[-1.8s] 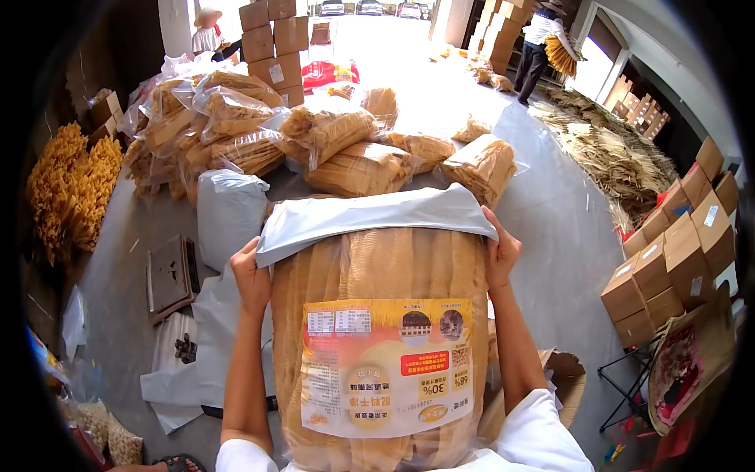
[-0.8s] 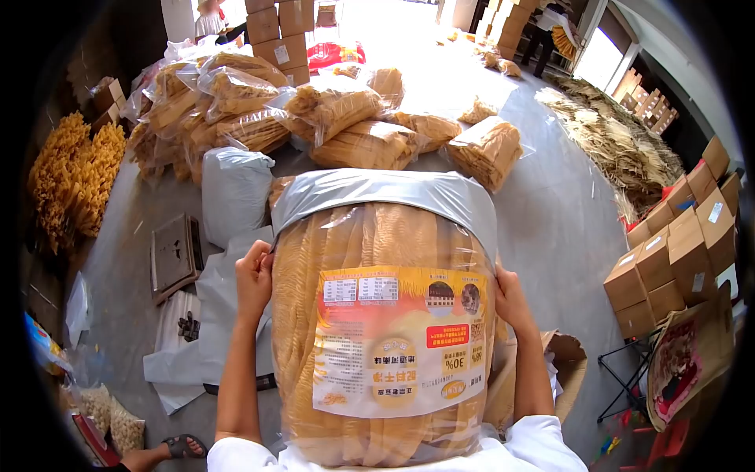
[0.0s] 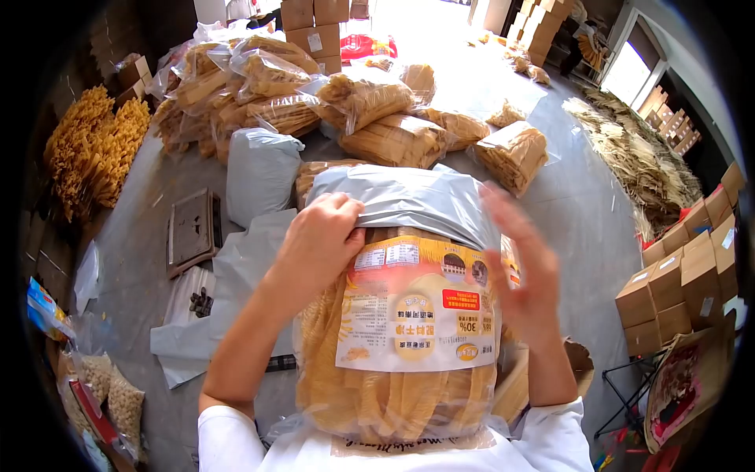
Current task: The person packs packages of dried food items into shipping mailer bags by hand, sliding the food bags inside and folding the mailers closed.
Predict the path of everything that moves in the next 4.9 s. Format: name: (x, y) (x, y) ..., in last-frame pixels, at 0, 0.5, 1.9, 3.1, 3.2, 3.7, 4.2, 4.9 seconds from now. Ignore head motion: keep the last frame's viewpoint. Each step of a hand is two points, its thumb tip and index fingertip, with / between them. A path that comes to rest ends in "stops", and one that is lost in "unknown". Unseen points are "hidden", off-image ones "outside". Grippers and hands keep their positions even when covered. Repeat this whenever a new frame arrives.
clear labeled bag of dried tofu sticks: (399, 330) (413, 347) (418, 354) (397, 342) (396, 348) (395, 384) (390, 385) (394, 290)
gray plastic mailer bag: (401, 198) (417, 202) (429, 210) (402, 217) (403, 220) (401, 241) (390, 292) (414, 231)
left hand: (357, 228)/(363, 207) (387, 283)/(385, 281) (375, 310)/(373, 304) (309, 262)/(311, 258) (304, 272)/(304, 273) (295, 340)/(289, 344) (298, 385)/(294, 389) (314, 211)/(318, 217)
right hand: (485, 250)/(480, 207) (428, 294)/(420, 273) (496, 314)/(495, 302) (509, 288)/(508, 287) (506, 291)/(504, 293) (490, 357)/(498, 359) (476, 389)/(484, 394) (499, 280)/(497, 284)

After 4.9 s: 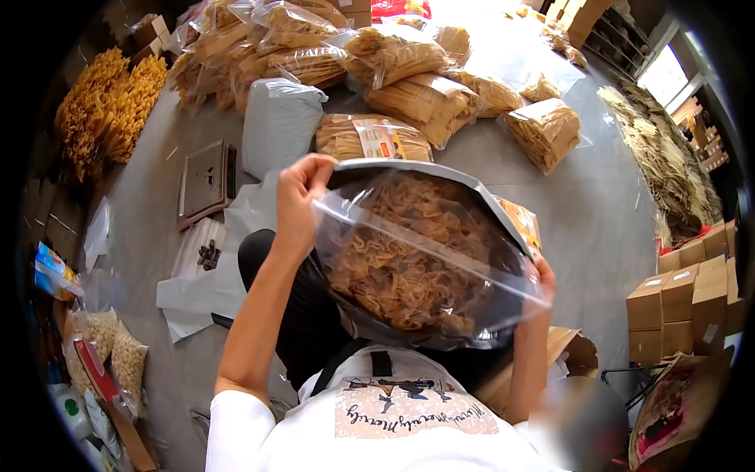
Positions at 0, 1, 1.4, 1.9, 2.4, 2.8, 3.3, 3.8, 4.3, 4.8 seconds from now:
clear labeled bag of dried tofu sticks: (413, 257) (381, 280) (383, 293) (392, 277) (395, 279) (397, 286) (402, 251) (400, 254) (399, 250) (399, 256)
gray plastic mailer bag: (442, 195) (429, 261) (434, 284) (432, 281) (435, 287) (438, 299) (401, 256) stops
left hand: (331, 163)/(336, 169) (403, 187)/(409, 185) (427, 190)/(427, 189) (434, 174)/(436, 173) (437, 178)/(442, 178) (429, 186)/(436, 179) (384, 345)/(410, 325) (405, 334)/(403, 331) (417, 341)/(417, 343) (392, 249)/(394, 243)
right hand: (525, 260)/(523, 264) (413, 361)/(418, 366) (402, 247)/(408, 222) (407, 223)/(412, 203) (399, 219)/(403, 207) (405, 215)/(402, 201) (429, 358)/(432, 340) (421, 352)/(426, 346) (420, 341)/(416, 327) (417, 229)/(421, 218)

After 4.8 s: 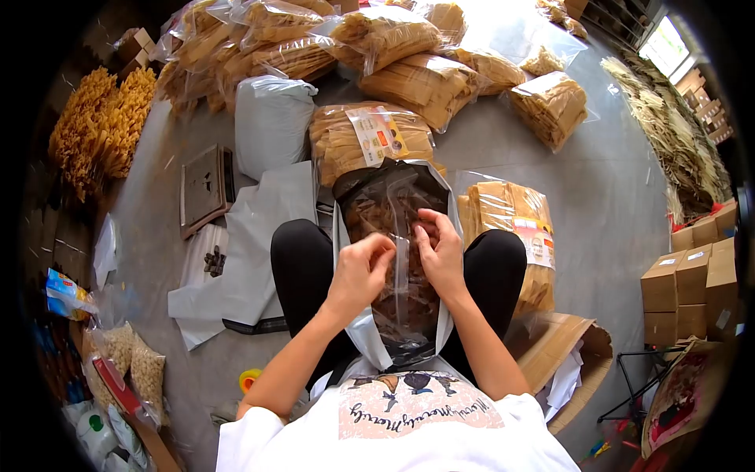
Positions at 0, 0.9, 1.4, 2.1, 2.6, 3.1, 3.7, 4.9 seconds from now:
clear labeled bag of dried tofu sticks: (399, 260) (400, 243) (398, 241) (398, 241) (397, 248) (399, 251) (407, 276) (410, 273)
gray plastic mailer bag: (395, 262) (400, 261) (400, 255) (398, 255) (397, 256) (396, 257) (404, 264) (405, 276)
left hand: (390, 253)/(392, 246) (399, 254)/(396, 259) (400, 257)/(394, 259) (400, 260)/(399, 261) (388, 261)/(389, 240) (390, 266)/(391, 253) (398, 176)/(404, 167) (384, 195)/(372, 163)
right hand: (416, 229)/(420, 216) (401, 261)/(402, 261) (409, 263)/(407, 267) (409, 262)/(408, 266) (412, 264)/(413, 269) (397, 213)/(404, 180) (397, 211)/(404, 185) (405, 207)/(414, 204)

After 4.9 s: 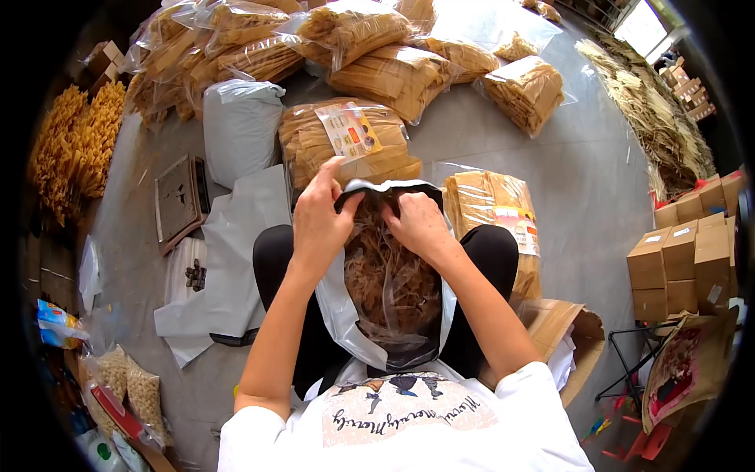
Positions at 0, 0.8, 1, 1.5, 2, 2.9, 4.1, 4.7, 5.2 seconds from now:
clear labeled bag of dried tofu sticks: (392, 277) (389, 264) (386, 259) (387, 270) (391, 285) hidden hidden hidden hidden
gray plastic mailer bag: (387, 281) (389, 266) (388, 269) (387, 265) (386, 265) (374, 247) (368, 244) stops
left hand: (358, 198)/(342, 166) (360, 266)/(327, 226) (329, 242)/(317, 215) (352, 247)/(329, 246) (371, 255)/(347, 265) (392, 241)/(371, 255) (408, 256)/(390, 265) (411, 270)/(398, 277) (405, 277)/(401, 279)
right hand: (381, 208)/(391, 204) (399, 372)/(402, 347) (389, 373)/(384, 359) (432, 301)/(453, 264) (428, 255)/(429, 241) (365, 262)/(370, 261) (366, 292)/(365, 268) (363, 313)/(367, 285) (389, 336)/(380, 328)

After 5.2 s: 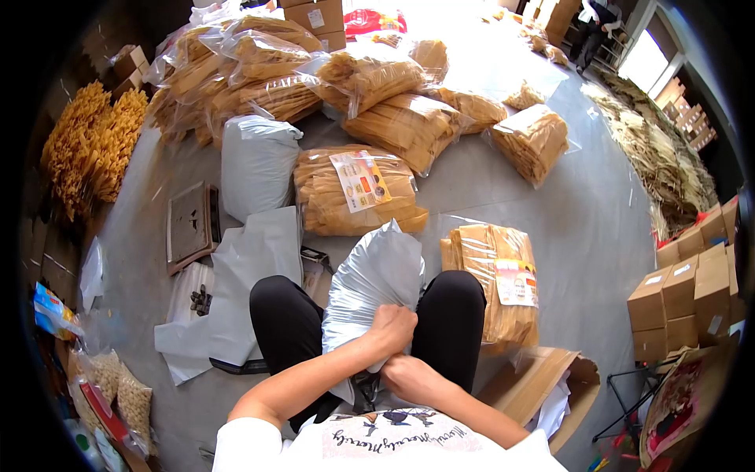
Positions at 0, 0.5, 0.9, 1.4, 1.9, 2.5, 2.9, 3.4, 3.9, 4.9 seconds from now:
gray plastic mailer bag: (372, 295) (371, 304) (373, 303) (374, 302) (372, 302) (386, 306) (392, 313) (384, 308) (379, 307) (363, 313)
left hand: (406, 325)/(402, 327) (408, 329)/(406, 330) (407, 329)/(406, 331) (407, 328)/(406, 330) (407, 330)/(406, 331) (415, 337)/(412, 339) (418, 340)/(416, 340) (410, 335)/(408, 333) (385, 360)/(389, 343) (334, 378)/(338, 375)
right hand: (387, 379)/(379, 371) (384, 268)/(391, 253) (413, 244)/(423, 244) (417, 238)/(415, 238) (470, 268)/(463, 275) (451, 270)/(456, 273) (434, 270)/(442, 275) (449, 266)/(451, 247) (394, 367)/(409, 333) (332, 380)/(342, 356)

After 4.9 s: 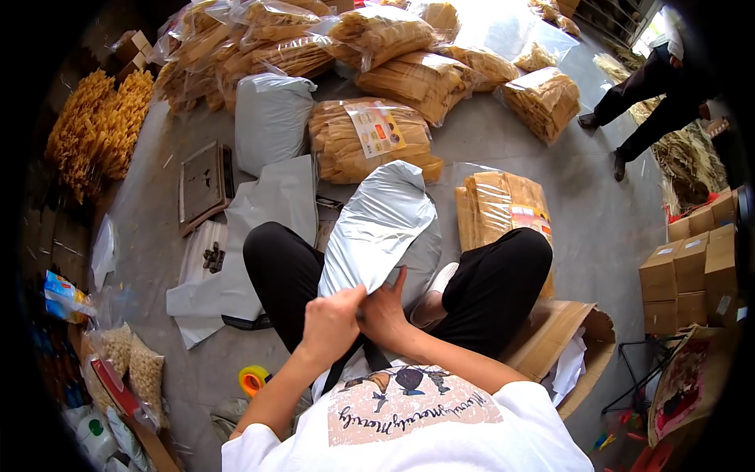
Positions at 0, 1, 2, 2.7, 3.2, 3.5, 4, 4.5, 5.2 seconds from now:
gray plastic mailer bag: (381, 242) (376, 243) (381, 245) (399, 234) (395, 240) (388, 240) (372, 238) (337, 199) (338, 201)
left hand: (350, 307)/(355, 302) (389, 316)/(393, 311) (394, 311)/(395, 309) (427, 309)/(445, 259) (410, 231)/(383, 195) (352, 224)/(344, 222) (321, 235)/(346, 236) (314, 216)/(289, 209) (309, 221)/(289, 216)
right hand: (348, 319)/(358, 294) (418, 283)/(415, 249) (513, 318)/(515, 321) (607, 352)/(634, 352) (560, 257)/(570, 234) (409, 219)/(428, 191) (417, 211)/(413, 204) (381, 169)/(379, 164) (440, 191)/(443, 191)

